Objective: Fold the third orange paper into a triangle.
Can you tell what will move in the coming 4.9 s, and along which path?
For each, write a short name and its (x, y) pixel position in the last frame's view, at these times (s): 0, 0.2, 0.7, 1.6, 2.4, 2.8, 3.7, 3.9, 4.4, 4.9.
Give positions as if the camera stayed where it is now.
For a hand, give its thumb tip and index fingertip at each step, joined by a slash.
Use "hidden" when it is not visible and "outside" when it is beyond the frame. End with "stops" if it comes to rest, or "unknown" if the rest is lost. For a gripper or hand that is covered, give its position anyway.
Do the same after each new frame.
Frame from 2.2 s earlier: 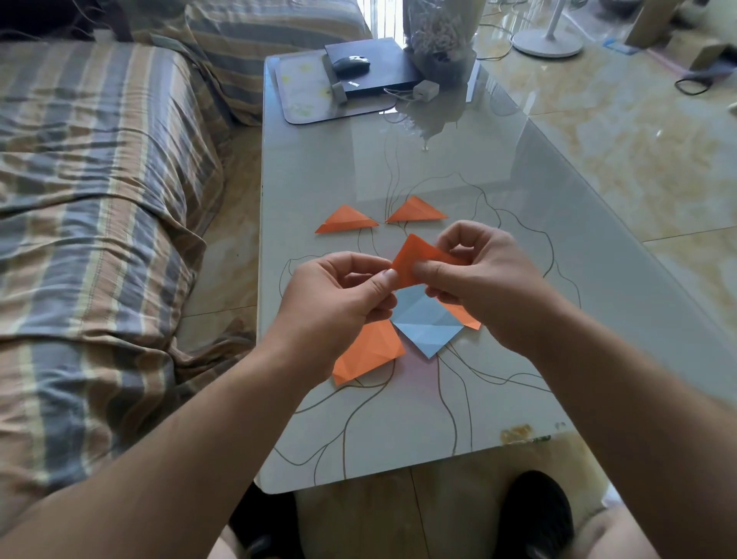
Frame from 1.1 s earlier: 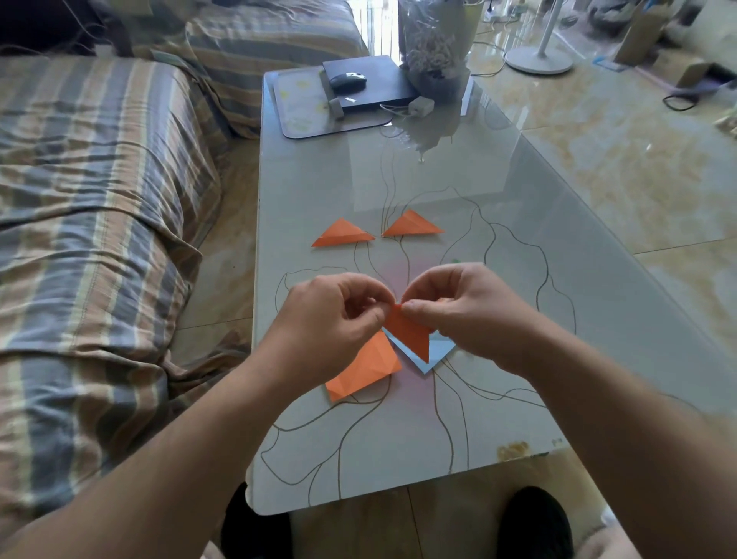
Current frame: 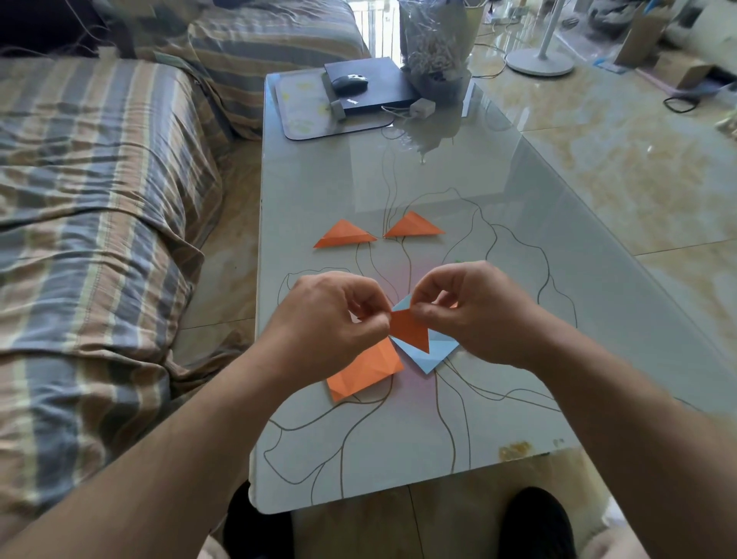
orange origami paper: (411, 327) (409, 324) (413, 326) (408, 310) (404, 304) (403, 337) (394, 336) (401, 327) (406, 321) (419, 308)
left hand: (385, 311)/(389, 321) (382, 311)/(386, 320) (388, 316)/(394, 316) (379, 291)/(376, 291) (383, 273)/(383, 276) (398, 304)/(397, 302) (400, 295)/(403, 301) (403, 293)/(406, 299) (398, 295)/(401, 301) (396, 304)/(399, 309)
right hand: (413, 306)/(418, 314) (423, 303)/(427, 312) (404, 314)/(409, 315) (411, 300)/(416, 303) (410, 286)/(417, 295) (404, 293)/(402, 294) (399, 286)/(403, 297) (407, 276)/(409, 287) (408, 269)/(413, 281) (423, 257)/(429, 270)

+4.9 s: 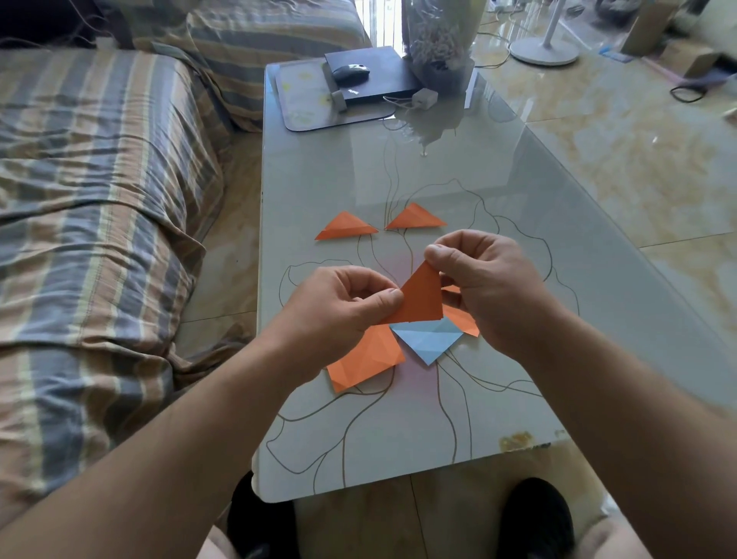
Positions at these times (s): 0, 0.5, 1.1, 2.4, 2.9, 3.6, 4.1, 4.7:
orange origami paper: (420, 299) (432, 286) (433, 283) (394, 269) (400, 269) (403, 269) (394, 252) (381, 259)
left hand: (397, 295)/(401, 300) (395, 294)/(397, 303) (388, 290)/(393, 308) (391, 288)/(388, 273) (401, 287)/(388, 274) (384, 294)/(380, 282) (404, 299)/(402, 292) (392, 277)/(385, 286)
right hand: (425, 248)/(430, 260) (441, 238)/(445, 249) (445, 237)/(455, 245) (397, 286)/(398, 292) (427, 275)/(432, 281) (428, 276)/(435, 280) (422, 265)/(429, 271) (405, 271)/(414, 279)

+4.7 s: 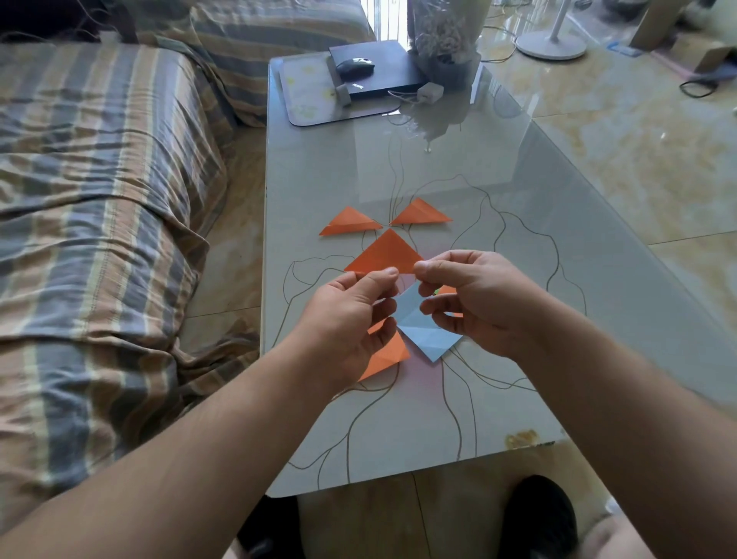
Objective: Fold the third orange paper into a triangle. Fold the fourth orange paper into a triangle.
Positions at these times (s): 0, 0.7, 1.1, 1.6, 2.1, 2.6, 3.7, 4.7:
orange origami paper: (387, 255) (396, 255) (398, 252) (403, 251) (413, 268) (452, 280) (478, 206) (478, 201)
orange origami paper: (382, 354) (382, 354) (382, 354) (382, 354) (382, 354) (382, 354) (382, 354) (368, 342)
left hand: (398, 273)/(391, 282) (369, 263)/(395, 277) (359, 257)/(384, 269) (372, 257)/(370, 264) (396, 262)/(396, 262) (438, 279)/(434, 278) (438, 273)/(451, 267) (366, 363)/(355, 301)
right hand: (411, 267)/(421, 275) (417, 265)/(424, 272) (419, 263)/(429, 270) (423, 264)/(436, 270) (431, 275)/(440, 286) (464, 287)/(468, 291) (491, 206)/(491, 204) (416, 306)/(411, 293)

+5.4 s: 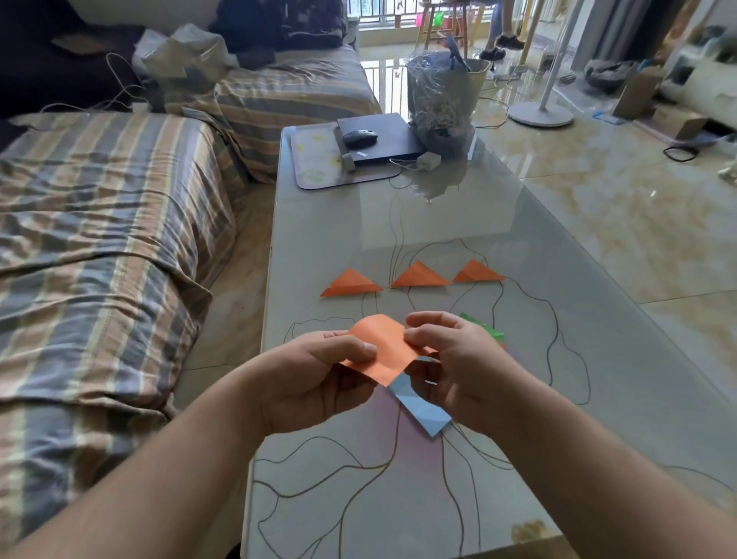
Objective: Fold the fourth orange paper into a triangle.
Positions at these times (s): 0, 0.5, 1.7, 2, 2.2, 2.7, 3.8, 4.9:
orange origami paper: (380, 347) (378, 316) (366, 313) (360, 323) (361, 327) (363, 326) (356, 358) (372, 372)
left hand: (376, 356)/(386, 353) (375, 347)/(381, 333) (328, 322)/(361, 310) (360, 327)/(354, 311) (360, 331)/(355, 314) (360, 327)/(359, 310) (377, 342)/(378, 318) (374, 334)/(393, 331)
right hand: (402, 338)/(400, 323) (410, 309)/(413, 309) (406, 325)/(400, 319) (400, 342)/(387, 328) (389, 354)/(378, 337) (391, 358)/(376, 337) (395, 362)/(407, 361) (396, 345)/(415, 357)

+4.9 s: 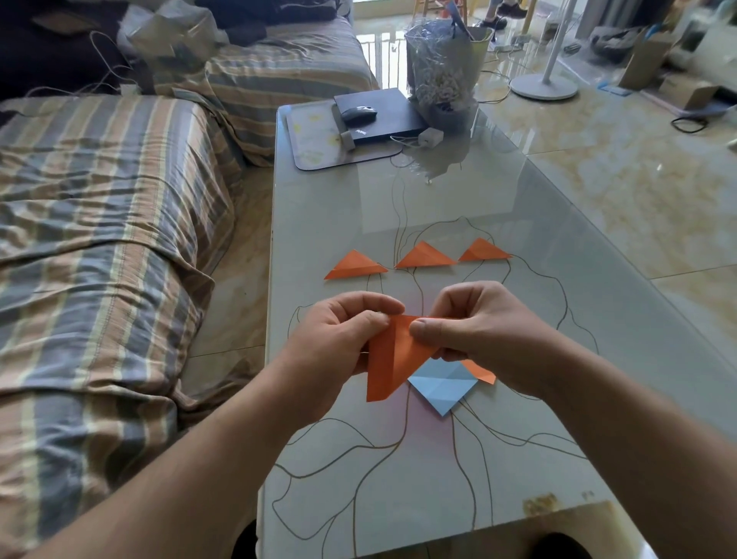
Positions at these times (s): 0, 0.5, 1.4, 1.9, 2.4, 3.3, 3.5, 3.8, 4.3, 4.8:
orange origami paper: (394, 350) (395, 354) (392, 342) (391, 340) (393, 344) (397, 328) (397, 326) stops
left hand: (383, 315)/(403, 311) (402, 324)/(399, 313) (387, 322)/(388, 308) (383, 323)/(385, 309) (388, 326)/(388, 307) (385, 310)/(379, 285) (383, 308)/(379, 287) (383, 310)/(382, 297) (385, 307)/(384, 296) (380, 303)/(378, 294)
right hand: (406, 325)/(426, 337) (403, 325)/(420, 334) (435, 322)/(443, 308) (448, 319)/(444, 309) (443, 319)/(444, 300) (408, 311)/(406, 305) (420, 292)/(423, 295) (432, 284)/(432, 291) (403, 308)/(400, 312) (407, 313)/(405, 325)

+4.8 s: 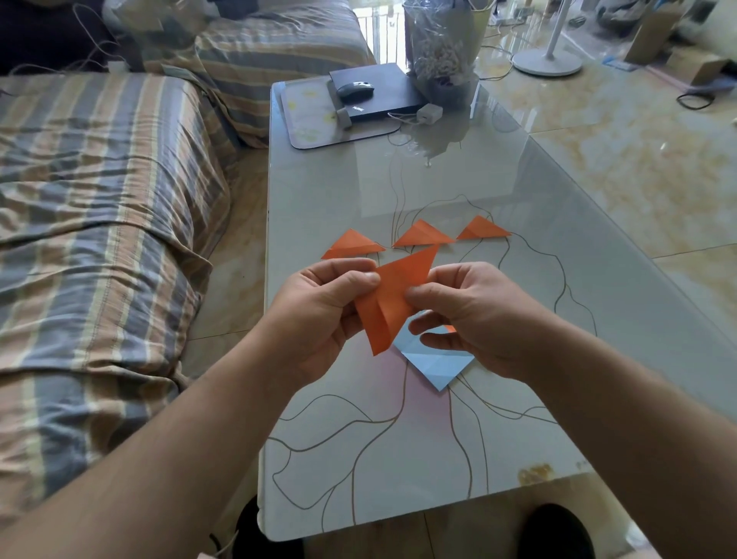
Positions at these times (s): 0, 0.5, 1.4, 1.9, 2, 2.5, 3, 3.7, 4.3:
orange origami paper: (391, 296) (387, 293) (375, 286) (372, 285) (371, 280) (381, 298) (378, 288) stops
left hand: (376, 278)/(375, 269) (371, 273)/(369, 264) (356, 267)/(353, 259) (352, 268)/(347, 259) (351, 265)/(346, 258) (366, 273)/(360, 262) (395, 286)/(377, 256) (404, 296)/(382, 273) (404, 296)/(385, 273)
right hand: (404, 288)/(402, 300) (403, 284)/(401, 297) (386, 302)/(382, 327) (378, 308)/(381, 336) (378, 310)/(383, 338) (396, 288)/(401, 305) (403, 282)/(407, 293) (411, 270)/(422, 275) (431, 252)/(433, 260)

